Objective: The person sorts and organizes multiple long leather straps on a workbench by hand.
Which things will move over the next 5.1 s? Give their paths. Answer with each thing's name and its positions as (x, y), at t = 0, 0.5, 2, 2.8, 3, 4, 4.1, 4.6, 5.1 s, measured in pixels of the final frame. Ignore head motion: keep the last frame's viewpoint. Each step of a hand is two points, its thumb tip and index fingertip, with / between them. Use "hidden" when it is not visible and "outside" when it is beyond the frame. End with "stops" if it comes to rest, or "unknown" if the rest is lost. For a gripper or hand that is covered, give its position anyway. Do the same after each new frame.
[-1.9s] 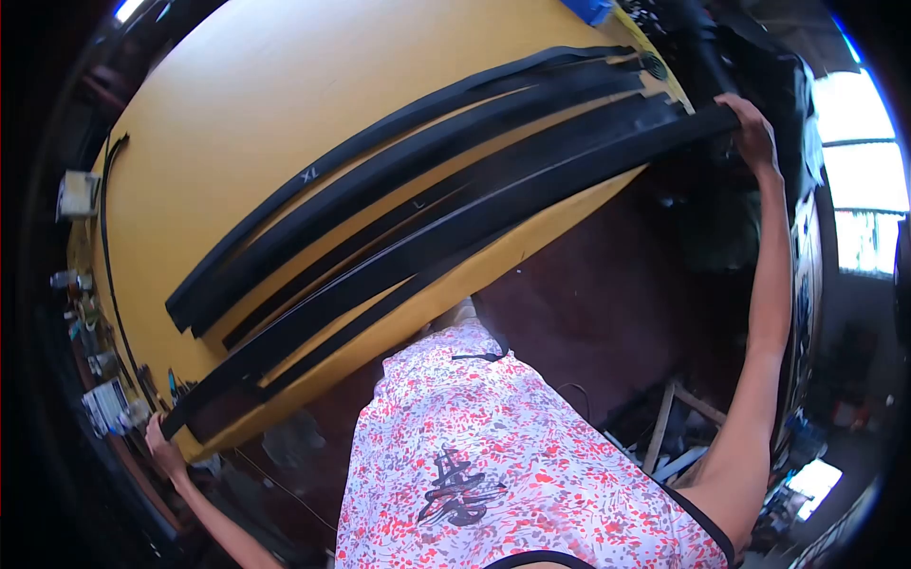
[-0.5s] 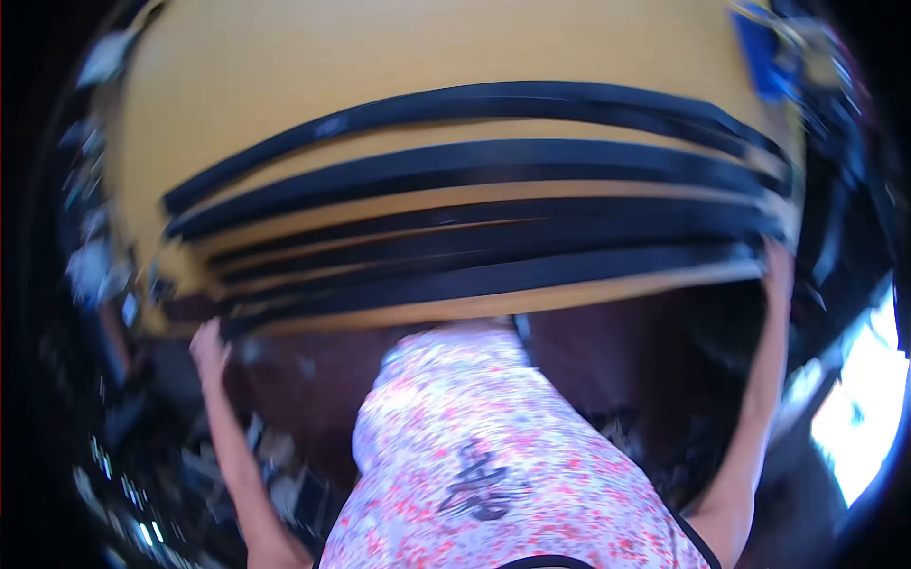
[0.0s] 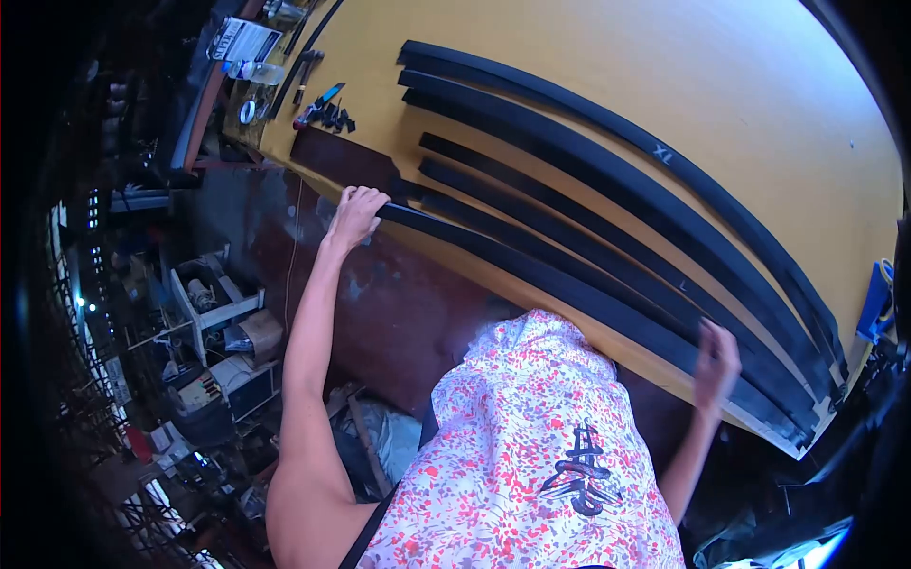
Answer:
long black leather strap: (605, 303) (568, 290) (539, 280) stops
long black leather strap: (648, 284) (587, 273) (539, 252) (544, 257) (544, 261) (600, 236) (581, 234) (617, 312) (616, 304)
left hand: (376, 219)/(385, 202) (385, 209)/(389, 190) (394, 138)/(408, 145) (384, 145)/(395, 147) (380, 149)/(393, 148) (348, 136)/(347, 139) (330, 137)/(329, 140) (309, 152)/(309, 153) (337, 165)/(337, 163)
right hand: (706, 332)/(708, 321) (463, 212)/(464, 199) (431, 177)/(449, 180) (413, 169)/(437, 169) (404, 172)/(437, 173) (638, 262)/(638, 259) (709, 304)/(708, 303) (823, 454)/(826, 451) (792, 435)/(794, 440)

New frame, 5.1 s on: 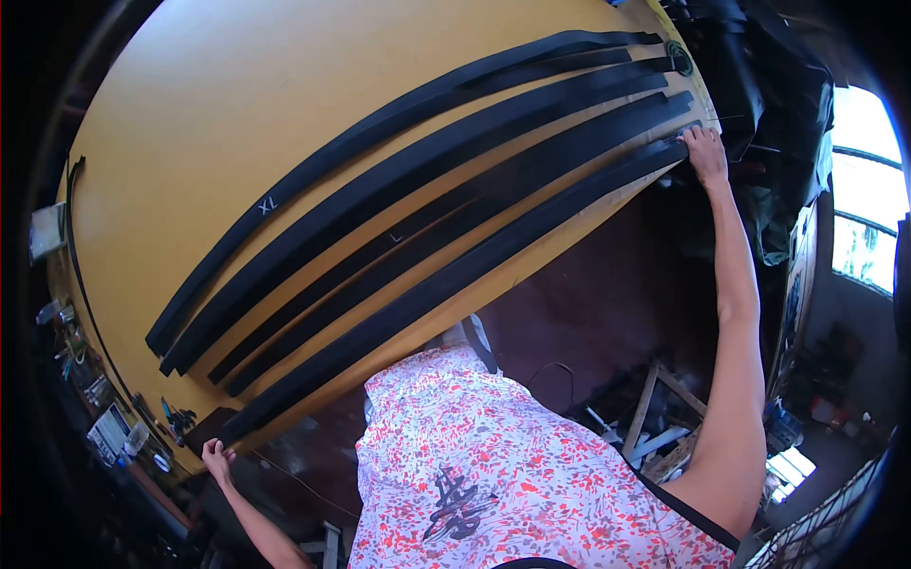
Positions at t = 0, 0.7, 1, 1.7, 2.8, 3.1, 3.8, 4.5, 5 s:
long black leather strap: (391, 320) (391, 320) (391, 320) (391, 320) (380, 329) (370, 316) (375, 312) (376, 316) (332, 353)
long black leather strap: (387, 312) (357, 338) (337, 350) (340, 356) (370, 326) (368, 315) (373, 310) (372, 312) (333, 345)
left hand: (216, 439)/(216, 438) (227, 435)/(222, 432) (226, 438)/(223, 434) (225, 432)/(216, 426) (241, 433)/(229, 415) (238, 431)/(225, 414) (238, 432)/(226, 415) (238, 433)/(226, 415) (295, 418)/(279, 403)
right hand: (681, 139)/(689, 138) (674, 167)/(660, 133) (613, 203)/(588, 169) (603, 197)/(590, 170) (583, 202)/(572, 182) (580, 198)/(567, 178) (628, 168)/(613, 152) (637, 162)/(624, 148) (585, 224)/(580, 201)

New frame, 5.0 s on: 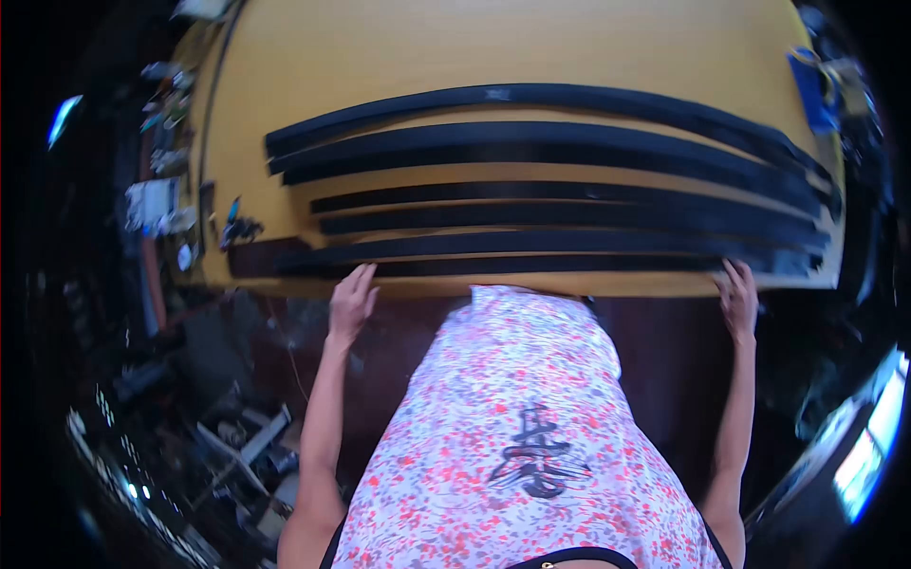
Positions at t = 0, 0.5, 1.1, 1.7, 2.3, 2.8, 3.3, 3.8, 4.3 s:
black leather strap marked XL: (498, 94) (498, 94) (498, 94) (505, 92) (486, 72) (472, 180) (573, 274) (716, 288) (784, 307)
left hand: (375, 289)/(373, 265) (355, 287)/(350, 273) (344, 236)/(346, 217) (383, 111)/(381, 94) (304, 112)/(300, 90) (237, 237)/(235, 230) (305, 270)/(307, 273) (620, 330)/(619, 325) (682, 381)/(685, 362)
right hand: (722, 283)/(729, 262) (703, 279)/(710, 263) (678, 225)/(679, 219) (533, 163)/(536, 155) (548, 59)/(528, 61) (869, 223)/(870, 211) (818, 285)/(819, 276) unknown

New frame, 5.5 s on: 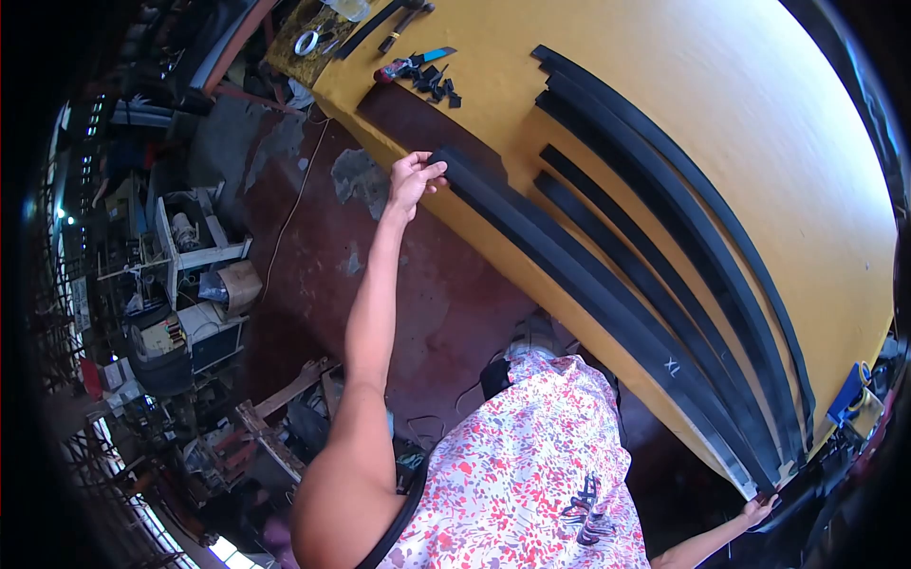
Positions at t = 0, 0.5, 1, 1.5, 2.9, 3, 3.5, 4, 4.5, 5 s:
black leather strap marked XL: (672, 368) (678, 352) (664, 347) (628, 319) (732, 468) (731, 468) (739, 472) stops
left hand: (446, 165)/(439, 161) (443, 158)/(436, 153) (592, 228)/(555, 208) (545, 172)/(510, 151) (753, 478)/(760, 476) stops
right hand: (780, 496)/(779, 487) (768, 478)/(774, 470) (754, 474)/(749, 476) (757, 475)/(753, 477) (760, 490)/(759, 489) (760, 490)/(759, 489) (763, 498)/(765, 496) (765, 490)/(762, 484) (761, 490)/(759, 489) (761, 493)/(756, 489)

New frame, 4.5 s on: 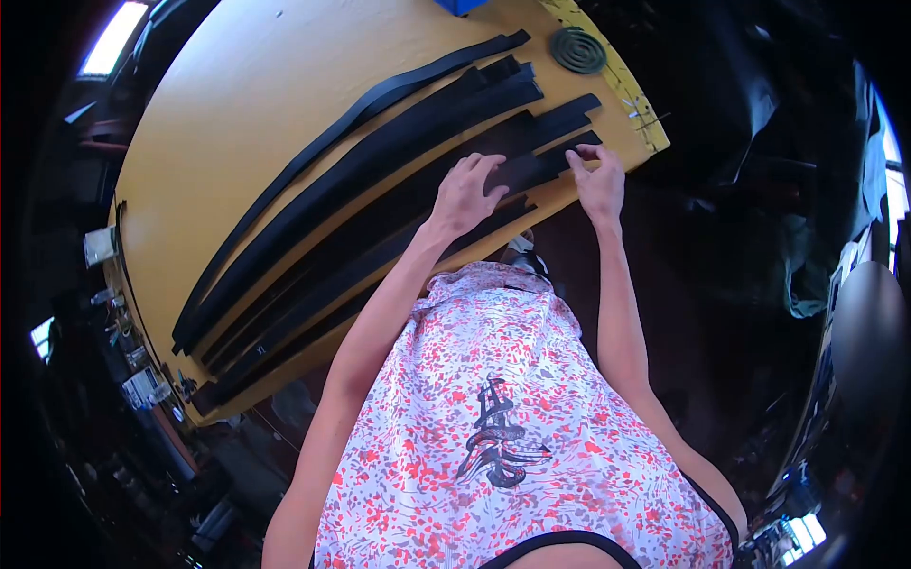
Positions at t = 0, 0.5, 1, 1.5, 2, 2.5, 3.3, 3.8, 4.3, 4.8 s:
black leather strap marked XL: (263, 349) (270, 346) (266, 348) (261, 347) (186, 293) (186, 293) (186, 293) (186, 293) (186, 293) (212, 321)
long black leather strap: (290, 319) (290, 319) (290, 319) (290, 319) (303, 302) (338, 286) (372, 299) (306, 202) (281, 197) (281, 197)
left hand: (502, 191)/(502, 161) (502, 189)/(505, 159) (486, 167)/(486, 139) (473, 204)/(467, 177) (472, 210)/(464, 188) (353, 290)/(347, 279) (199, 381)/(197, 375) (159, 319)/(154, 327) (187, 276)/(188, 272) (335, 281)/(321, 257)
right hand: (571, 152)/(581, 151) (574, 154)/(578, 159) (573, 172)/(574, 172) (557, 139)/(555, 142) (535, 180)/(534, 193) (572, 123)/(575, 135) (718, 23)/(718, 23) (477, 18)/(493, 21) (446, 60)/(460, 60) (364, 257)/(349, 242)

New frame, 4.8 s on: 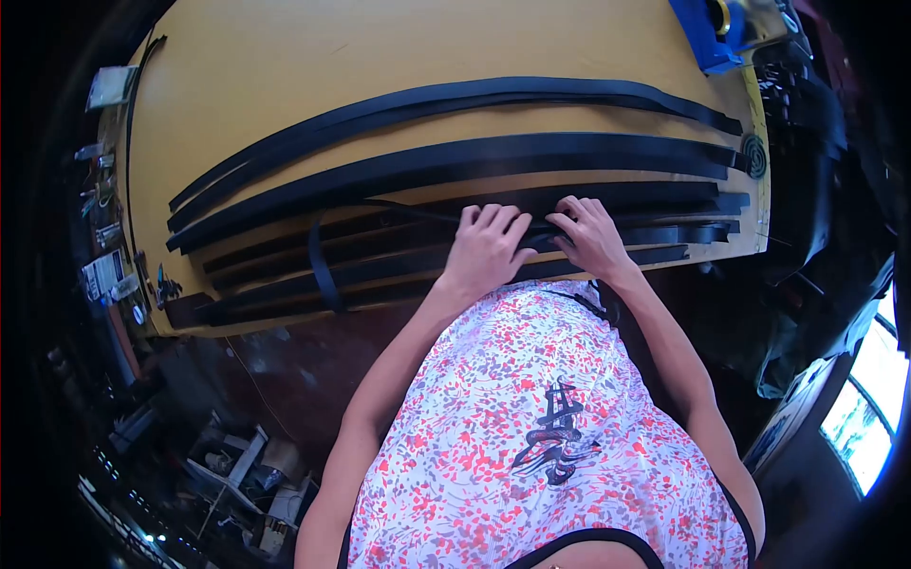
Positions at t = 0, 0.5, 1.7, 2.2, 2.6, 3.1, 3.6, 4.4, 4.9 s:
black leather strap marked XL: (316, 242) (327, 246) (372, 358) (314, 328) (330, 285) (327, 285) (330, 271) stops
left hand: (529, 252)/(523, 219) (510, 235)/(512, 223) (393, 306)/(388, 293) (216, 360)/(210, 353) (232, 291)/(217, 286) (231, 301)/(217, 292) (222, 303)/(211, 290) (225, 308)/(211, 285) (233, 309)/(218, 285)
right hand: (558, 238)/(554, 217) (561, 233)/(563, 229) (589, 233)/(590, 218) (607, 227)/(605, 210) (593, 244)/(587, 226) (594, 240)/(582, 217) (648, 216)/(644, 206) (717, 228)/(720, 212) (722, 215)/(721, 206)

